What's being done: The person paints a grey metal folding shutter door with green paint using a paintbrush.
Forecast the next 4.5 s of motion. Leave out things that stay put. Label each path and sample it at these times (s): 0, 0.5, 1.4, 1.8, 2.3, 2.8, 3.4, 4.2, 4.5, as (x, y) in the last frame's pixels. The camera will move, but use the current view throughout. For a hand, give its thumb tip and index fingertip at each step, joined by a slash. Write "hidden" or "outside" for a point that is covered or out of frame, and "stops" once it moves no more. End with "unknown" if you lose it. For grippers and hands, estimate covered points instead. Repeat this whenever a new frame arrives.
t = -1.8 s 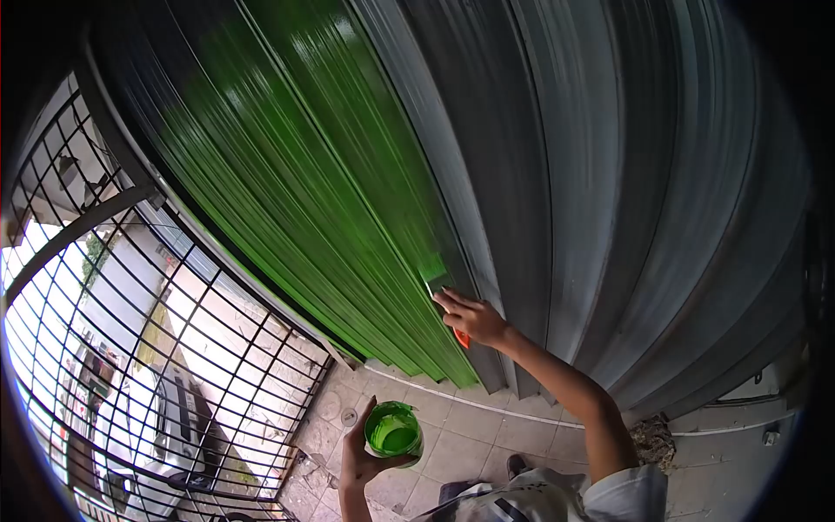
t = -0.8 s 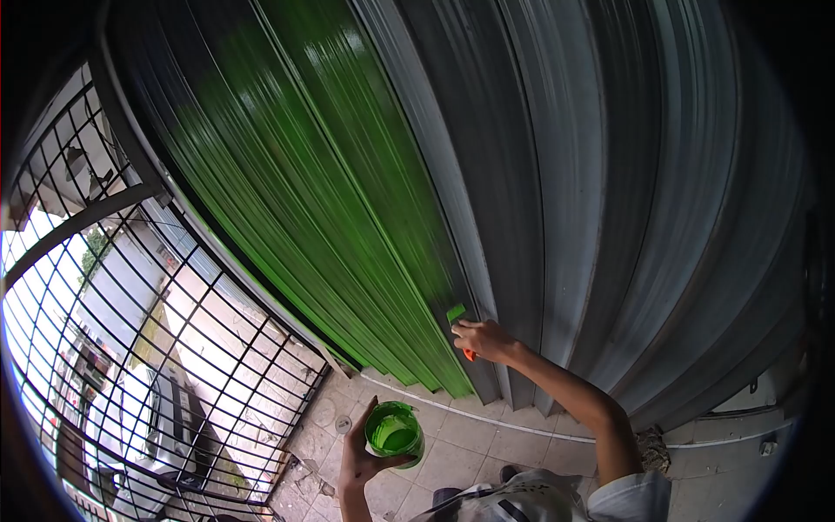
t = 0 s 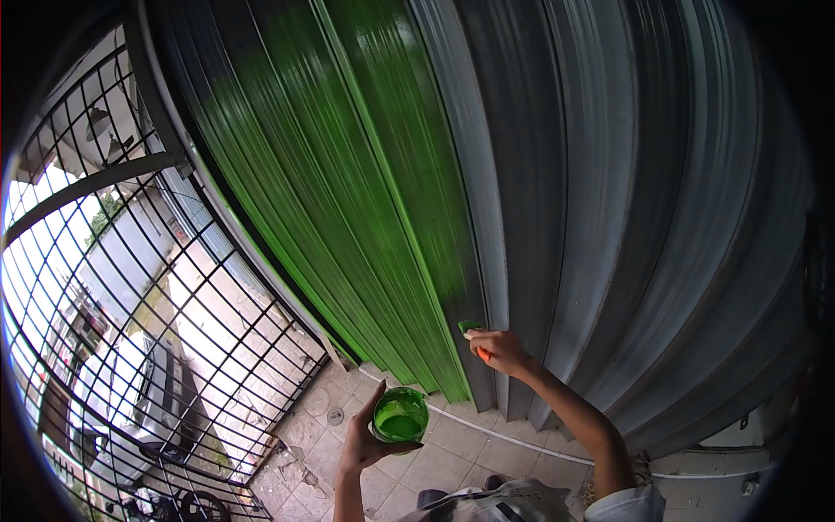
paintbrush with orange-tipped handle: (476, 342) (450, 416) (480, 344) (477, 299) (470, 265) (478, 324) (480, 331) (480, 332) (469, 289)
plastic cup of green paint: (399, 418) (409, 401) (405, 389) (396, 396) (394, 402) (394, 405) (389, 417) stops
left hand: (419, 445)/(384, 381) (431, 426)/(408, 362) (427, 412)/(379, 360) (422, 419)/(375, 366) (417, 425)/(374, 370) (419, 430)/(376, 371) (410, 443)/(369, 384) stops
right hand: (477, 349)/(476, 349) (456, 420)/(454, 423) (487, 342)/(502, 342) (478, 316)/(485, 320) (473, 283)/(475, 286) (478, 329)/(477, 331) (479, 342)/(478, 344) (478, 342)/(478, 345) (468, 292)/(467, 295)

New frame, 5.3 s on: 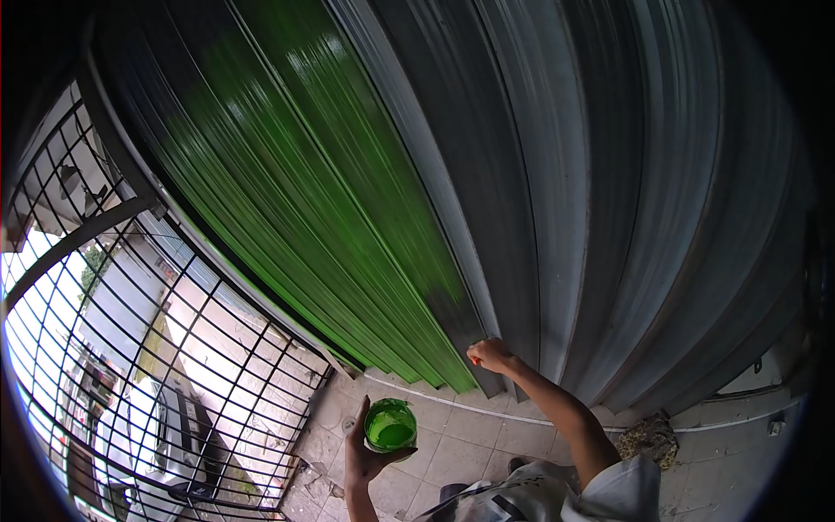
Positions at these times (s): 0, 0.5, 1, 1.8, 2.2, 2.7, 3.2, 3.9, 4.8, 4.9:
paintbrush with orange-tipped handle: (476, 356) (424, 282) (464, 347) (437, 394) (457, 389) (456, 392) (457, 388) (460, 404) (428, 415) (433, 414)
plastic cup of green paint: (390, 428) (387, 427) (387, 420) (377, 408) (384, 411) (384, 410) (386, 412) (394, 421) (382, 417) (381, 418)
left hand: (415, 451)/(365, 400) (413, 452)/(363, 399) (416, 443)/(360, 392) (414, 413)/(368, 379) (422, 417)/(376, 381) (420, 420)/(377, 379) (419, 424)/(370, 387) (425, 434)/(375, 393) (414, 432)/(378, 396) (412, 431)/(371, 394)
right hand: (476, 357)/(476, 359) (426, 295)/(427, 298) (467, 357)/(466, 354) (438, 395)/(447, 386) (461, 388)/(462, 379) (452, 394)/(455, 390) (465, 372)/(468, 375) (456, 405)/(458, 401) (408, 423)/(415, 414) (410, 421)/(416, 414)

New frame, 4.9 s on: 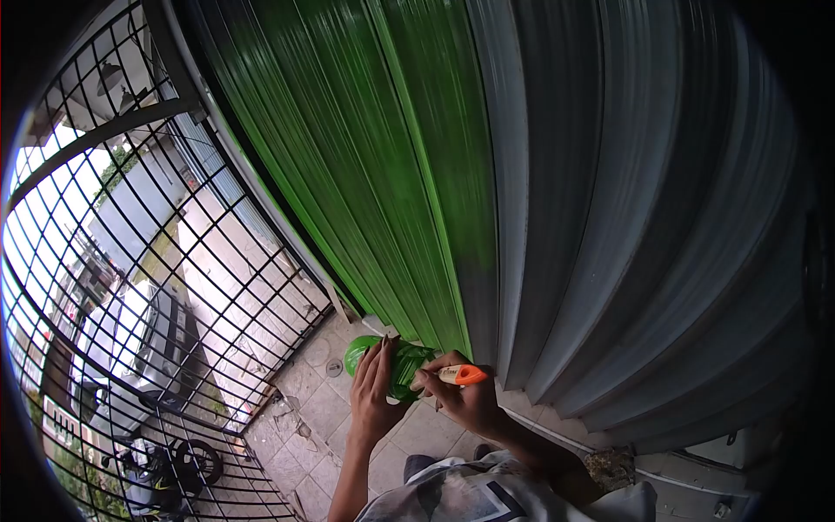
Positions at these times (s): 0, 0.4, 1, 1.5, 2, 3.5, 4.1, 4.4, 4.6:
paintbrush with orange-tipped handle: (446, 375) (461, 372) (488, 364) (479, 314) (483, 335) (478, 305) (469, 321) (452, 306) (458, 342)
plastic cup of green paint: (388, 367) (403, 368) (441, 338) (403, 300) (391, 300) (389, 305) (389, 311) (381, 307) (376, 306)
left hand: (413, 388)/(386, 339) (420, 386)/(378, 336) (453, 362)/(425, 304) (409, 324)/(398, 274) (394, 320)/(392, 274) (387, 326)/(393, 280) (387, 331)/(394, 284) (380, 327)/(386, 280) (375, 327)/(380, 279)
right hand: (421, 377)/(428, 371) (459, 370)/(455, 367) (488, 357)/(487, 351) (482, 317)/(479, 311) (484, 331)/(479, 330) (481, 301)/(474, 299) (473, 316)/(467, 310) (452, 304)/(449, 300) (462, 337)/(458, 334)

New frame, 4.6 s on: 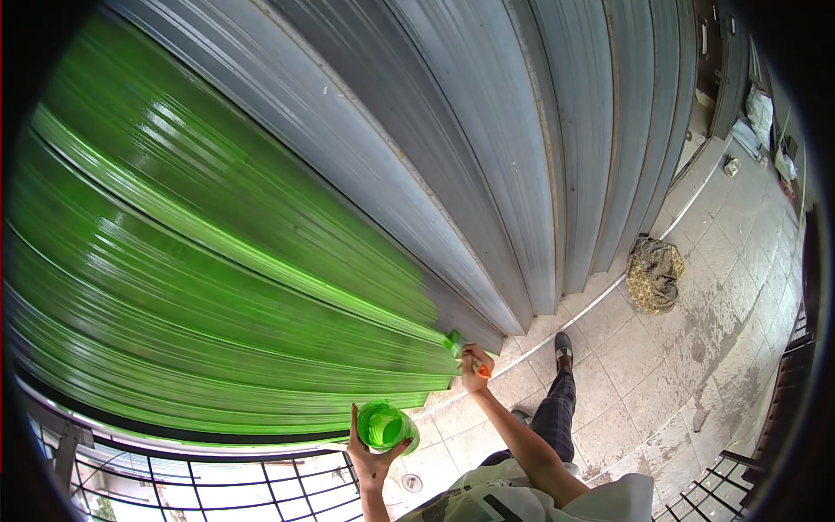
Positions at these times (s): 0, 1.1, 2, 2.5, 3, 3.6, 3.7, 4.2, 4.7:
paintbrush with orange-tipped handle: (470, 358) (419, 340) (483, 342) (455, 308) (438, 272) (492, 313) (494, 345) (449, 393) (436, 378)
plastic cup of green paint: (385, 428) (394, 427) (404, 422) (402, 420) (404, 419) (412, 397) (412, 391) (399, 387) (399, 387)
left hand: (409, 442)/(354, 406) (417, 441)/(365, 403) (424, 437)/(375, 396) (424, 433)/(375, 391) (426, 433)/(379, 390) (437, 412)/(378, 369) (436, 404)/(375, 366) (436, 392)/(381, 372) (432, 392)/(375, 370)
right hand: (467, 350)/(461, 352) (417, 339)/(409, 338) (482, 332)/(476, 337) (455, 302)/(449, 309) (437, 266)/(428, 272) (490, 310)/(491, 303) (486, 339)/(487, 332) (426, 397)/(437, 387) (411, 382)/(426, 378)

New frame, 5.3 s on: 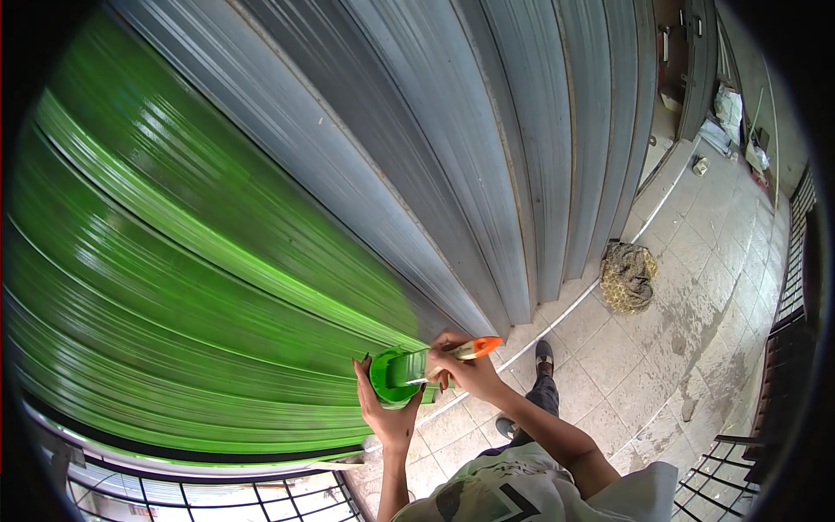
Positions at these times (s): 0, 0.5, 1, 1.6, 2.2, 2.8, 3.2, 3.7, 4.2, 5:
paintbrush with orange-tipped handle: (444, 358) (432, 286) (425, 283) (453, 359) (418, 365) (420, 372) (435, 362) (438, 288) (423, 280) (372, 236)
plastic cup of green paint: (395, 377) (404, 376) (394, 391) (387, 379) (382, 380) (393, 382) (403, 378) (402, 377) (398, 391) (395, 399)
left hand: (421, 388)/(357, 362) (429, 385)/(377, 356) (416, 400)/(367, 373) (409, 390)/(357, 362) (413, 388)/(374, 355) (420, 388)/(375, 357) (429, 390)/(370, 356) (426, 386)/(377, 357) (420, 401)/(372, 372) (418, 407)/(373, 379)
right hand: (429, 355)/(432, 356) (433, 281)/(425, 286) (414, 274)/(409, 280) (445, 355)/(440, 362) (402, 371)/(408, 372) (406, 377)/(417, 377) (423, 361)/(421, 367) (438, 284)/(428, 288) (413, 273)/(408, 277) (355, 224)/(352, 236)

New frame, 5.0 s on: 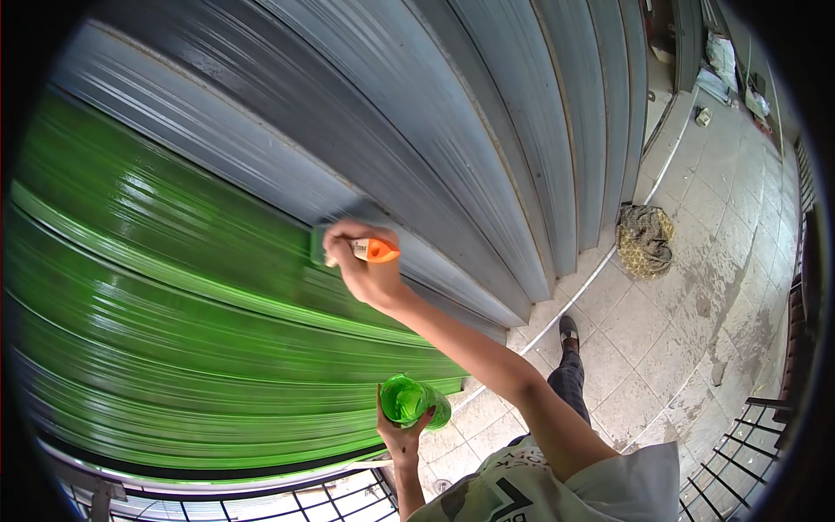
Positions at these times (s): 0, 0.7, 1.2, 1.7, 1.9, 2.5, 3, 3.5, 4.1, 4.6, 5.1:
paintbrush with orange-tipped handle: (352, 248) (303, 223) (469, 319) (441, 298) (465, 310) (452, 304) (416, 296) (472, 325) (468, 323) (489, 322) (497, 380)
plastic cup of green paint: (410, 403) (411, 406) (413, 412) (414, 412) (415, 412) (412, 414) (415, 414) (418, 411) (412, 414) (412, 405) (384, 420)
left hand: (433, 410)/(386, 385) (435, 413)/(387, 388) (434, 419)/(389, 392) (435, 418)/(390, 393) (438, 421)/(393, 394) (433, 422)/(390, 397) (437, 420)/(393, 394) (438, 421)/(395, 394) (434, 422)/(387, 396) (441, 416)/(381, 394) (432, 414)/(351, 412)
right hand: (334, 238)/(331, 251) (288, 214)/(285, 232) (469, 311)/(465, 314) (438, 293)/(432, 299) (463, 307)/(460, 310) (449, 301)/(446, 304) (402, 291)/(402, 296) (466, 318)/(466, 322) (465, 316)/(462, 321) (493, 314)/(490, 313) (493, 378)/(483, 383)

